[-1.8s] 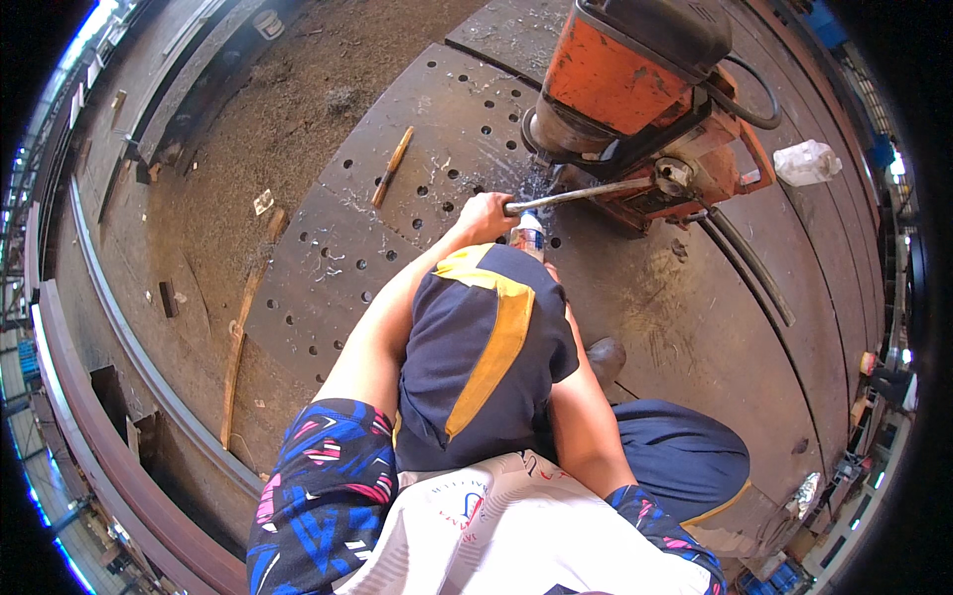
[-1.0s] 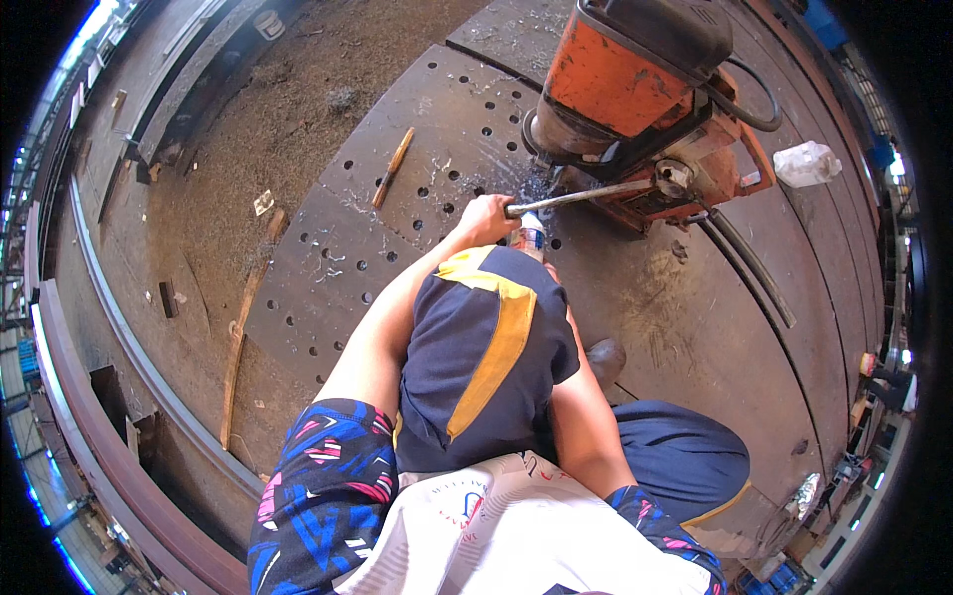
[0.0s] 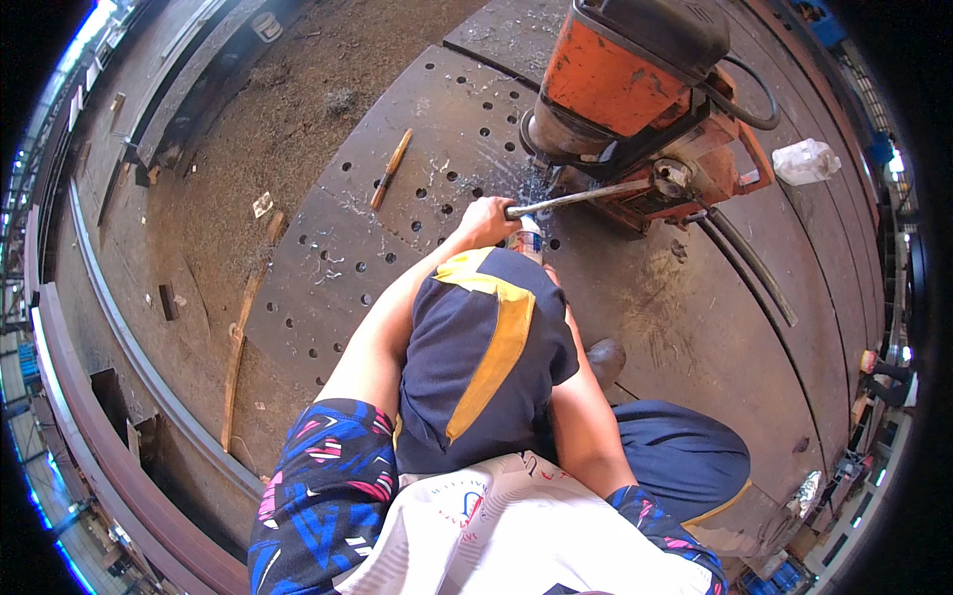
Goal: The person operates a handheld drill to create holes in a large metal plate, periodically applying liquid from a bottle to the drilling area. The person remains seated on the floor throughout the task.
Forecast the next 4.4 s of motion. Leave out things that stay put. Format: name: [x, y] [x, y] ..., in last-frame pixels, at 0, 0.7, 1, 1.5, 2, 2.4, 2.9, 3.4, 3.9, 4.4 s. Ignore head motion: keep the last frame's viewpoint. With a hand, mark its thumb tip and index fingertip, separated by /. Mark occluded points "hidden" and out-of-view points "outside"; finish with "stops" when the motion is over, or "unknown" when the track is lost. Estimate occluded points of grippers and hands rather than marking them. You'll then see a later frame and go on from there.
orange magnetic drill with feed lever: [642, 120] [638, 121] [639, 120] [640, 121] [638, 119] [640, 121] [634, 116] [677, 114] [599, 76] [540, 82]
plastic bottle with blue cap: [527, 244] [526, 244] [527, 244] [528, 245] [538, 246] [548, 250] [561, 266] [561, 342] [594, 336] [594, 336]
left hand: [518, 221]/[512, 214] [518, 225]/[514, 215] [518, 224]/[511, 216] [519, 224]/[512, 218] [518, 227]/[514, 217] [526, 231]/[522, 221] [471, 187]/[448, 172] [870, 381]/[870, 333] [803, 354]/[807, 343] [699, 323]/[697, 307]
right hand: [511, 264]/[521, 264] [511, 264]/[521, 262] [510, 265]/[519, 261] [512, 265]/[519, 261] [520, 264]/[532, 261] [529, 266]/[541, 268] [536, 276]/[554, 260] [554, 346]/[549, 302] [716, 328]/[731, 308] [727, 122]/[700, 122]

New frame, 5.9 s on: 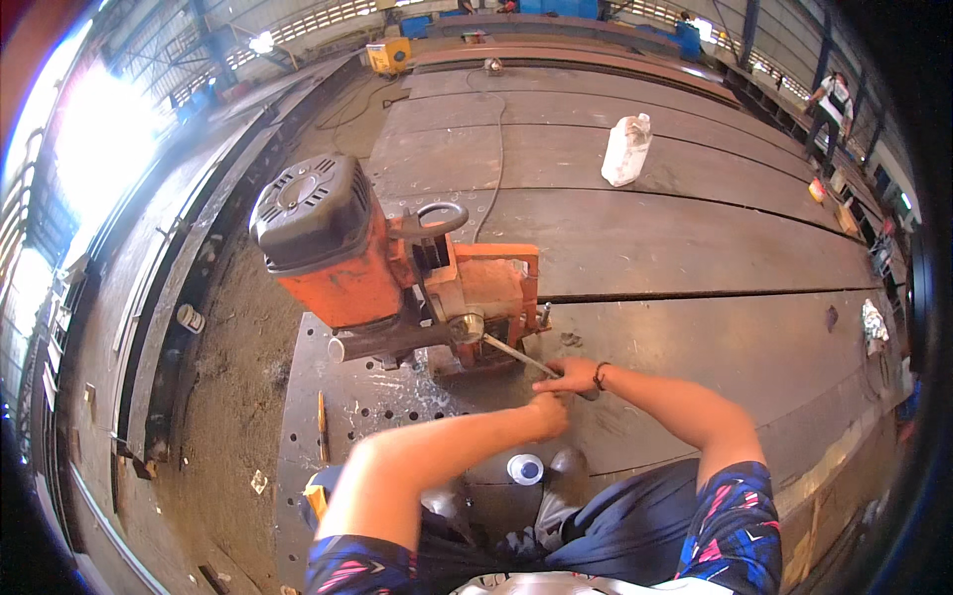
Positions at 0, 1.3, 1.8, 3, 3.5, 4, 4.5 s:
orange magnetic drill with feed lever: [405, 280] [486, 251] [500, 249] [454, 272] [429, 297] [397, 285] [428, 276]
short wooden stick: [322, 427] [410, 407] [363, 350] [323, 397] stops
left hand: [542, 433]/[550, 422] [386, 414]/[390, 401] [348, 358]/[351, 353] [260, 268]/[242, 244] [373, 237]/[341, 213] [294, 150]/[298, 138] [328, 169]/[317, 170]
right hand: [535, 383]/[545, 373] [542, 372]/[559, 380] [545, 375]/[559, 384] [605, 359]/[617, 350] [612, 234]/[630, 227] [593, 429]/[577, 385] [666, 280]/[659, 261]

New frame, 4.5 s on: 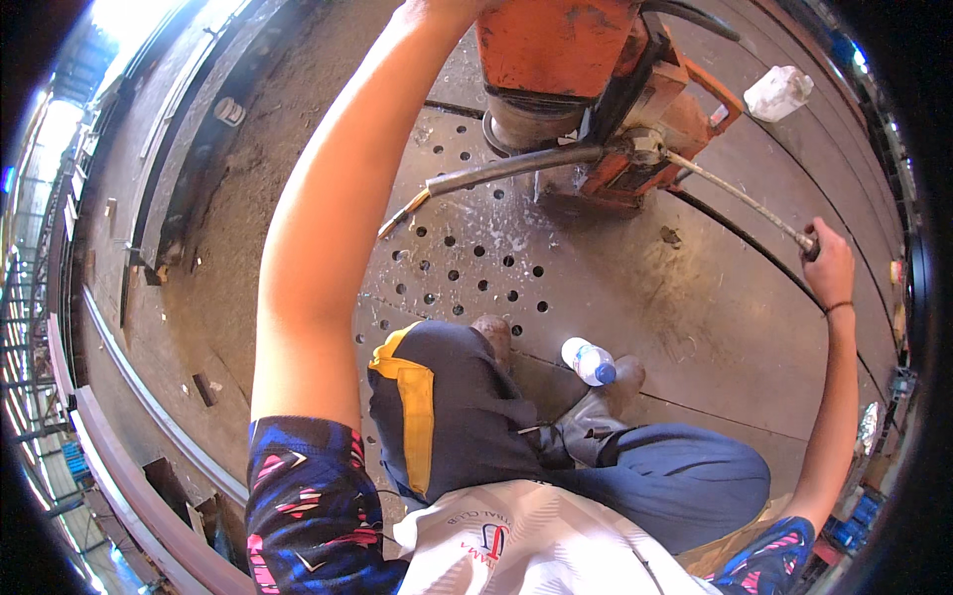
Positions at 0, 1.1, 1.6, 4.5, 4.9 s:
orange magnetic drill with feed lever: [603, 97] [624, 90] [631, 95] [568, 80] [549, 73]
short wooden stick: [405, 213] [428, 193] [525, 163] hidden hidden
left hand: outside [410, 213]/[407, 205] [491, 171]/[491, 163] outside outside
right hand: [808, 252]/[812, 232] [658, 319]/[675, 304] [672, 328]/[687, 314] unknown

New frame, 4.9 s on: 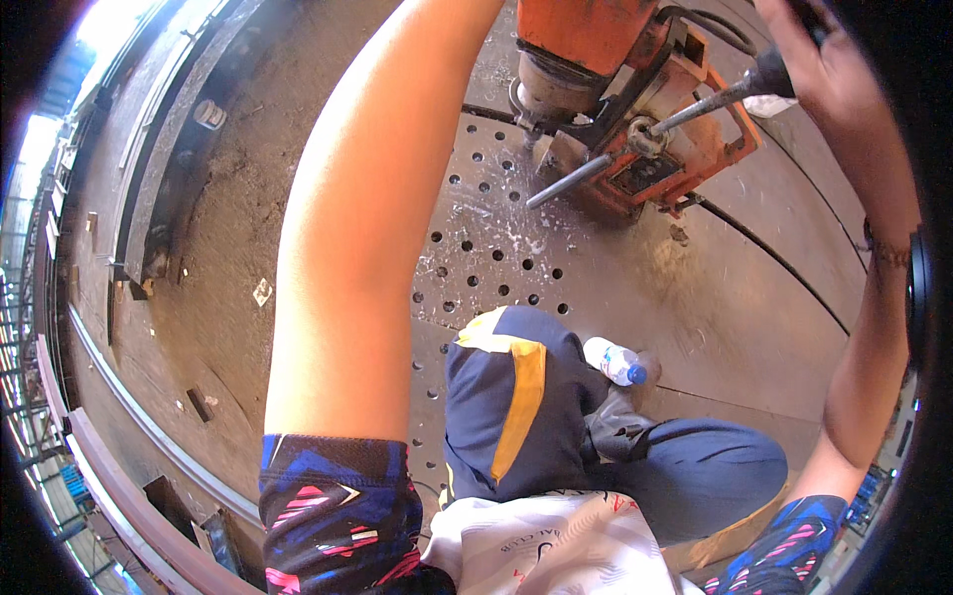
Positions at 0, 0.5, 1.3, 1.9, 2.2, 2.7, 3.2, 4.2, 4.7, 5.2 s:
orange magnetic drill with feed lever: [622, 92] [637, 105] [669, 124] [660, 118] [644, 116] [635, 112] [628, 109] [653, 108] [638, 97] [636, 107]
left hand: outside outside outside/[712, 26] outside/[748, 26] outside/[764, 9] outside/[741, 34] outside/[750, 44] outside unknown

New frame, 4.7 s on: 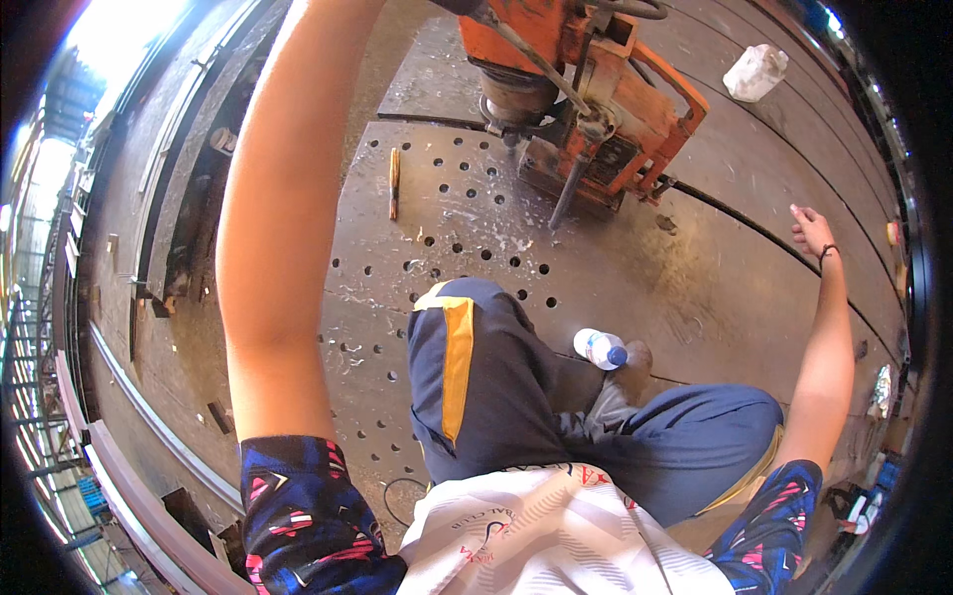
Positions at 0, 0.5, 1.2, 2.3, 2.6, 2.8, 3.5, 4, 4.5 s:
orange magnetic drill with feed lever: [578, 86] [577, 96] [573, 95] [596, 110] [607, 117] [595, 119] [612, 103] [608, 100] [602, 105]
left hand: outside outside outside [422, 172]/[414, 171] [499, 184]/[501, 163] [512, 173]/[511, 153] [516, 177]/[517, 163] [480, 162]/[473, 155] outside
right hand: [792, 204]/[794, 212] [774, 228]/[775, 231] [766, 139]/[776, 123] [750, 258]/[764, 245] [624, 272]/[635, 262] [599, 261]/[609, 252] [603, 261]/[613, 253] [601, 262]/[612, 255] [642, 292]/[651, 273]

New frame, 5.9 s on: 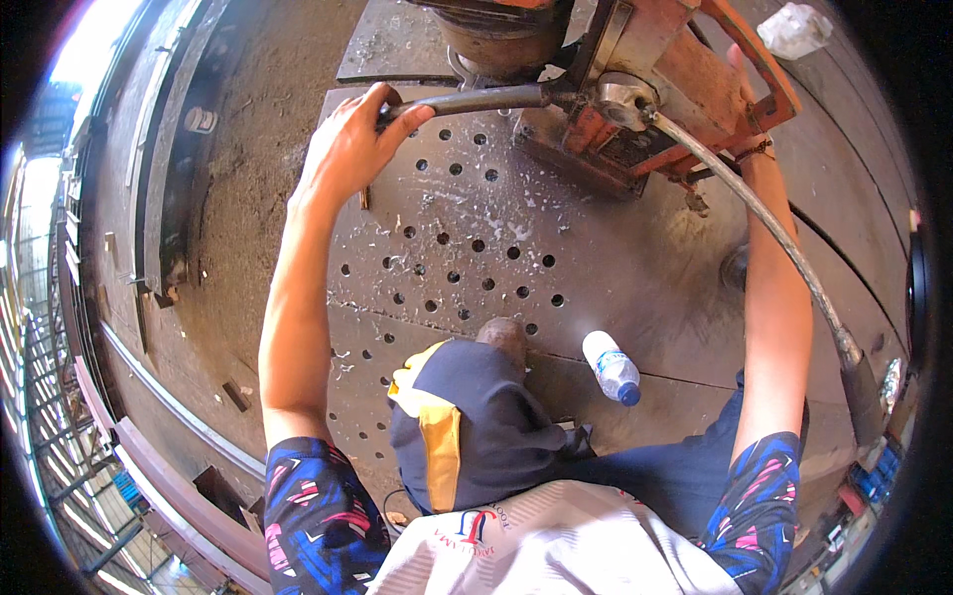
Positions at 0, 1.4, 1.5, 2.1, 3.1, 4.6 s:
orange magnetic drill with feed lever: [610, 67] [630, 51] [635, 51] [599, 48] stops
left hand: [425, 111]/[387, 108] [551, 176]/[543, 173] [550, 175]/[542, 173] [491, 133]/[478, 129] unknown

